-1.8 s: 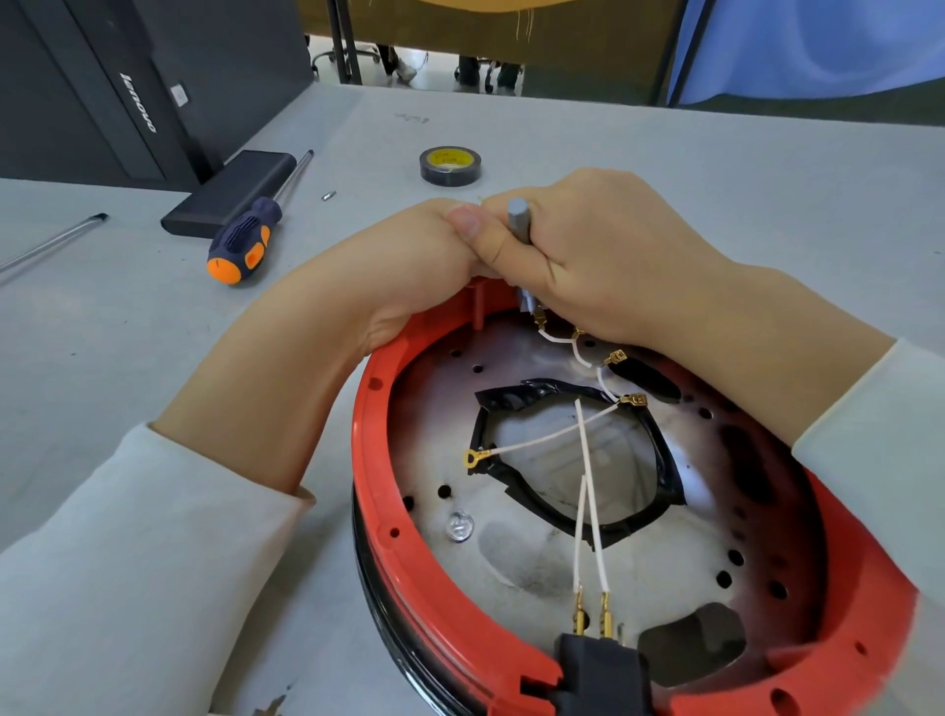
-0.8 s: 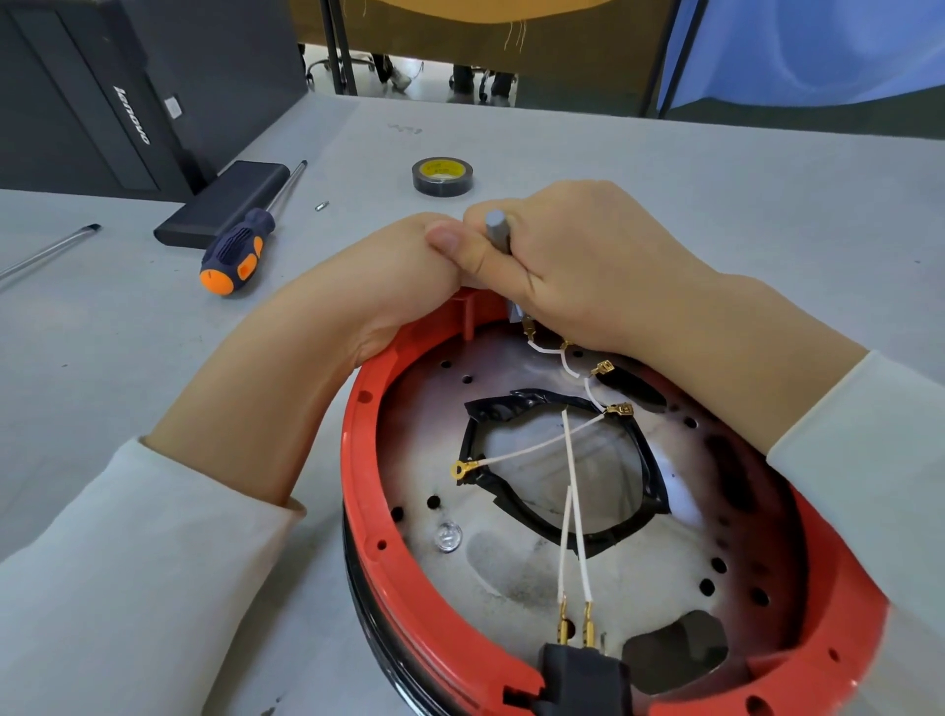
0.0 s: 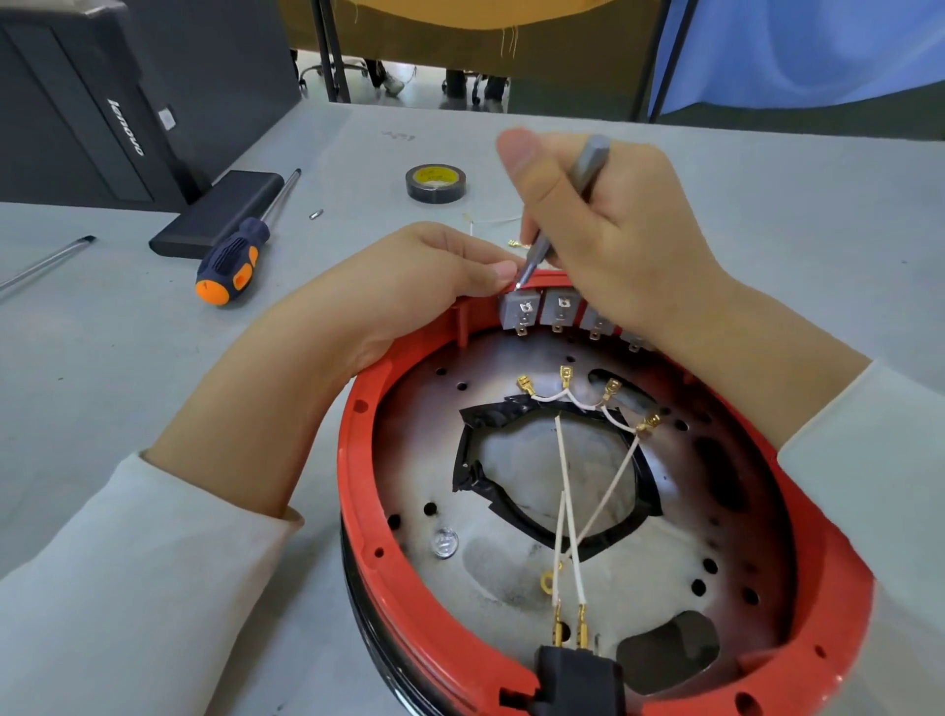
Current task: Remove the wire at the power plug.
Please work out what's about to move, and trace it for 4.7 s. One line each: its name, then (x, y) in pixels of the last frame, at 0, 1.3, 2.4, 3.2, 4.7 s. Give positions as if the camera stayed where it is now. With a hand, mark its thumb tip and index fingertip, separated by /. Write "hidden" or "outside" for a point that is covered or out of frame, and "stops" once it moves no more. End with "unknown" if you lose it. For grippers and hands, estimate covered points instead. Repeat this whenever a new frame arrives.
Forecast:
red round cooker base: (591, 509) (590, 505) (587, 493) (589, 489) (560, 459)
slim gray screwdriver: (561, 211) (661, 188) hidden (685, 205) (682, 263)
white wire with several brass connectors: (605, 409) (615, 285) (642, 180) (586, 216) (586, 216)
left hand: (514, 274)/(548, 283) (534, 172)/(565, 223) (498, 199)/(514, 205) (521, 289)/(546, 261) (494, 282)/(519, 242)
right hand: (502, 133)/(530, 235) (605, 276)/(647, 252) (661, 177)/(724, 164) (608, 207)/(645, 216) (653, 296)/(617, 271)

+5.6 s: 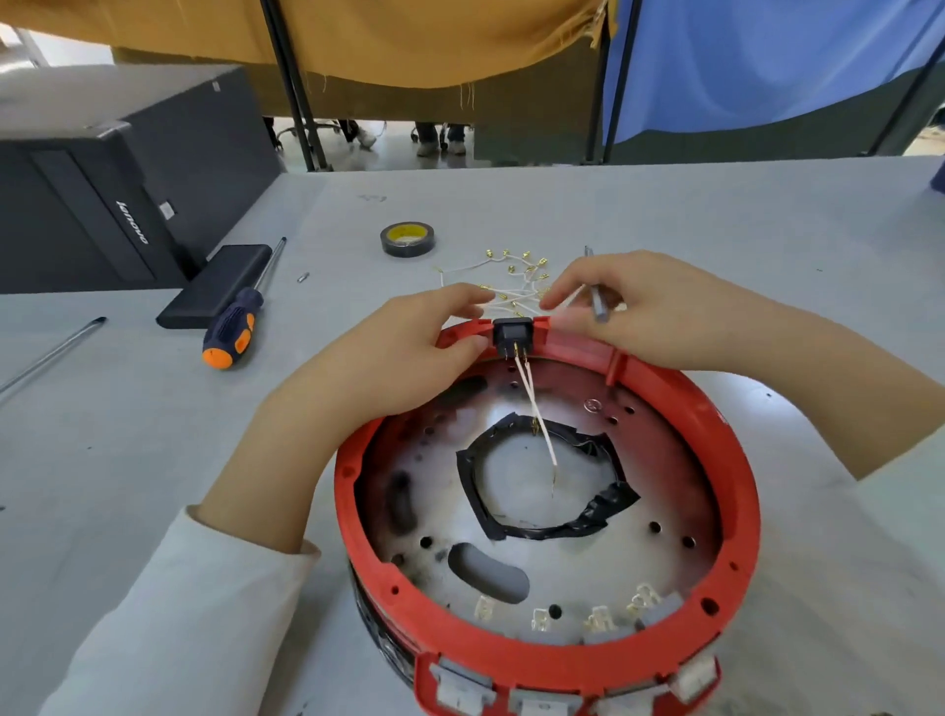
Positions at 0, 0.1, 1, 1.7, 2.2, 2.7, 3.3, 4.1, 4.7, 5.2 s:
slim gray screwdriver: (595, 288) (600, 260) (583, 278) (575, 282) (570, 272) (561, 273) (592, 289) (585, 285) (591, 285) (571, 282)
left hand: (489, 332)/(505, 292) (486, 326)/(512, 290) (504, 337)/(539, 316) (517, 337)/(541, 312) (521, 351)/(542, 317) (523, 351)/(538, 316) (518, 353)/(542, 313) (518, 353)/(539, 316) (516, 354)/(541, 314) (518, 353)/(536, 309)
right hand: (548, 315)/(540, 313) (541, 249)/(529, 267) (524, 247)/(568, 292) (526, 246)/(563, 296) (523, 254)/(559, 298) (529, 257)/(552, 301) (541, 306)/(566, 302) (539, 303)/(562, 300) (540, 304)/(563, 304) (496, 292)/(546, 310)

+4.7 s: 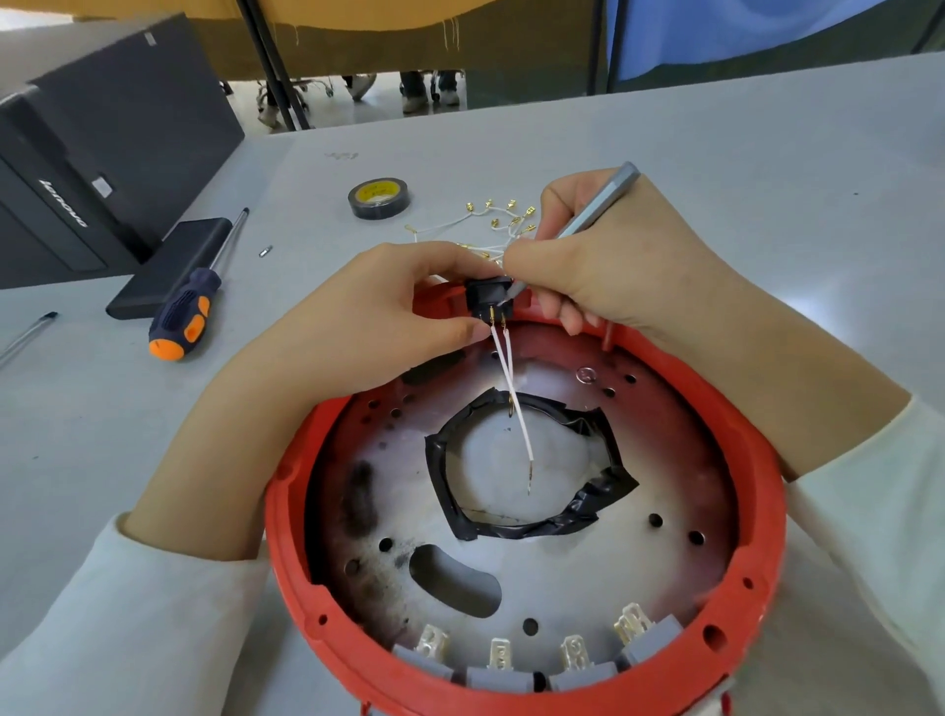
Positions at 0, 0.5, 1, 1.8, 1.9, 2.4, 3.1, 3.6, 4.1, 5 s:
slim gray screwdriver: (571, 232) (545, 230) (588, 230) (578, 252) (578, 252) (568, 244) (552, 235) (557, 228) (573, 245) (550, 232)
right hand: (512, 260)/(538, 258) (454, 250)/(515, 267) (528, 222)/(570, 228) (521, 251)/(568, 258) (521, 250)/(573, 253) (498, 227)/(561, 245) (518, 229)/(568, 235) (515, 211)/(565, 227) (527, 237)/(579, 250) (517, 233)/(564, 232)

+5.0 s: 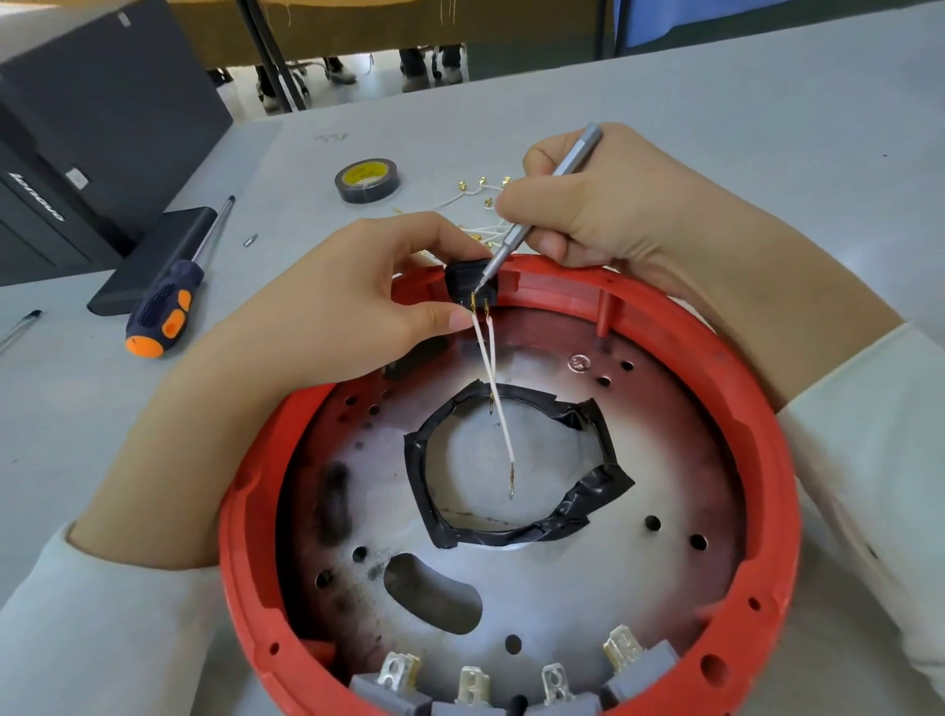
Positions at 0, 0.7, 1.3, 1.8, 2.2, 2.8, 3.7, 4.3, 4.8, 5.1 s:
slim gray screwdriver: (537, 208) (542, 190) (550, 212) (550, 211) (546, 205) (549, 214) (526, 220) (603, 175) (499, 356) (500, 358)
white wire with brass end terminals: (496, 397) (496, 397) (496, 397) (496, 397) (496, 397) (496, 397) (496, 397) (496, 397) (496, 397) (450, 481)
right hand: (502, 211)/(552, 207) (501, 186)/(546, 194) (502, 216)/(551, 223) (503, 209)/(557, 218) (508, 203)/(556, 210) (501, 203)/(556, 217) (495, 212)/(541, 221) (471, 159)/(449, 209) (468, 424)/(442, 382) (488, 406)/(485, 412)

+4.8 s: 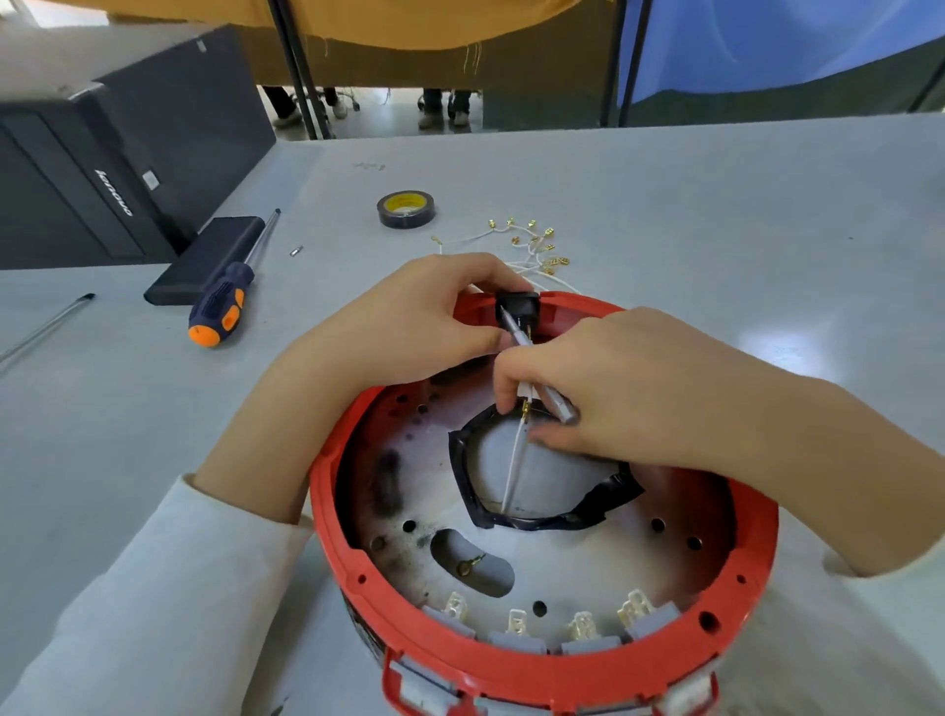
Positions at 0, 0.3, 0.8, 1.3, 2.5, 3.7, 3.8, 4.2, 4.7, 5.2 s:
red round cooker base: (543, 499) (546, 497) (548, 495) (553, 481) (539, 497) (538, 497) (539, 497) (538, 495) (533, 494) (525, 493)
slim gray screwdriver: (539, 369) (539, 371) (661, 173) (580, 246) (603, 274) (589, 272) (585, 272) (592, 263) (581, 252) (562, 247)
white wire with brass end terminals: (511, 480) (496, 468) (537, 291) (517, 267) hidden hidden hidden hidden hidden hidden
right hand: (507, 424)/(489, 386) (525, 410)/(523, 415) (590, 233)/(582, 236) (557, 268)/(550, 264) (535, 266)/(591, 282) (530, 277)/(578, 284) (530, 279)/(574, 285) (538, 272)/(580, 274) (524, 251)/(568, 275) (513, 225)/(564, 264)

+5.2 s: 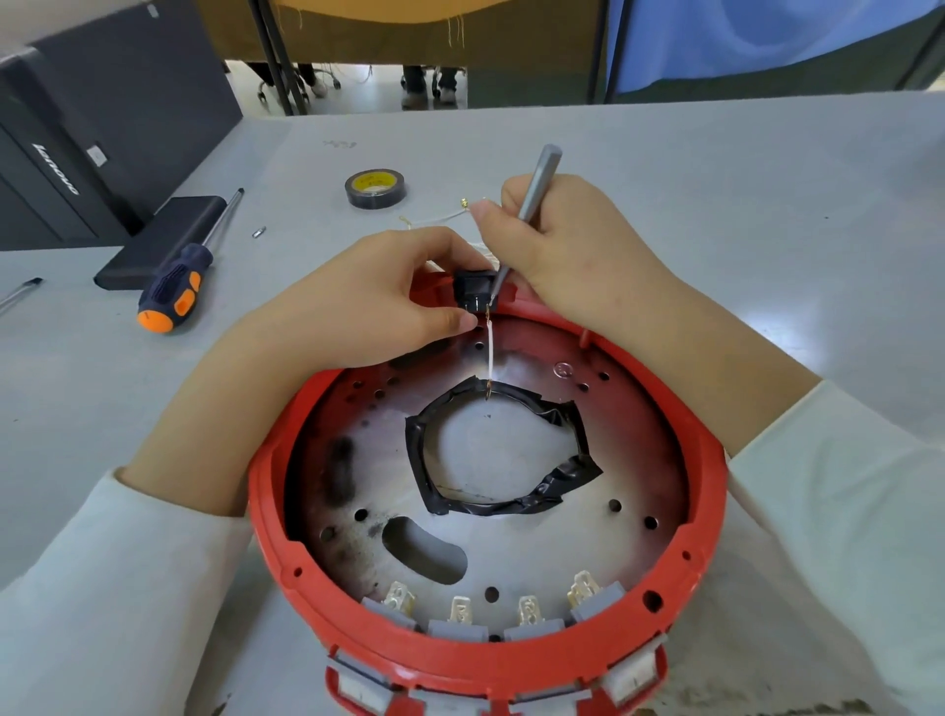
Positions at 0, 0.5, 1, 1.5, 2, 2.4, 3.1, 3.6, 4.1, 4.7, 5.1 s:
slim gray screwdriver: (523, 224) (534, 219) (517, 236) (517, 223) (513, 230) (508, 236) (504, 239) (511, 221) (508, 225) (549, 312) (525, 409)
white wire with brass end terminals: (490, 356) (490, 356) (490, 356) (490, 356) (490, 356) (490, 356) (490, 356) (490, 356) (490, 356) (490, 356) (496, 481)
right hand: (471, 201)/(524, 241) (487, 199)/(531, 241) (463, 219)/(524, 253) (477, 217)/(519, 244) (462, 207)/(521, 244) (458, 213)/(514, 250) (455, 213)/(511, 253) (472, 207)/(520, 236) (472, 215)/(521, 240) (435, 330)/(433, 350) (537, 432)/(511, 419)

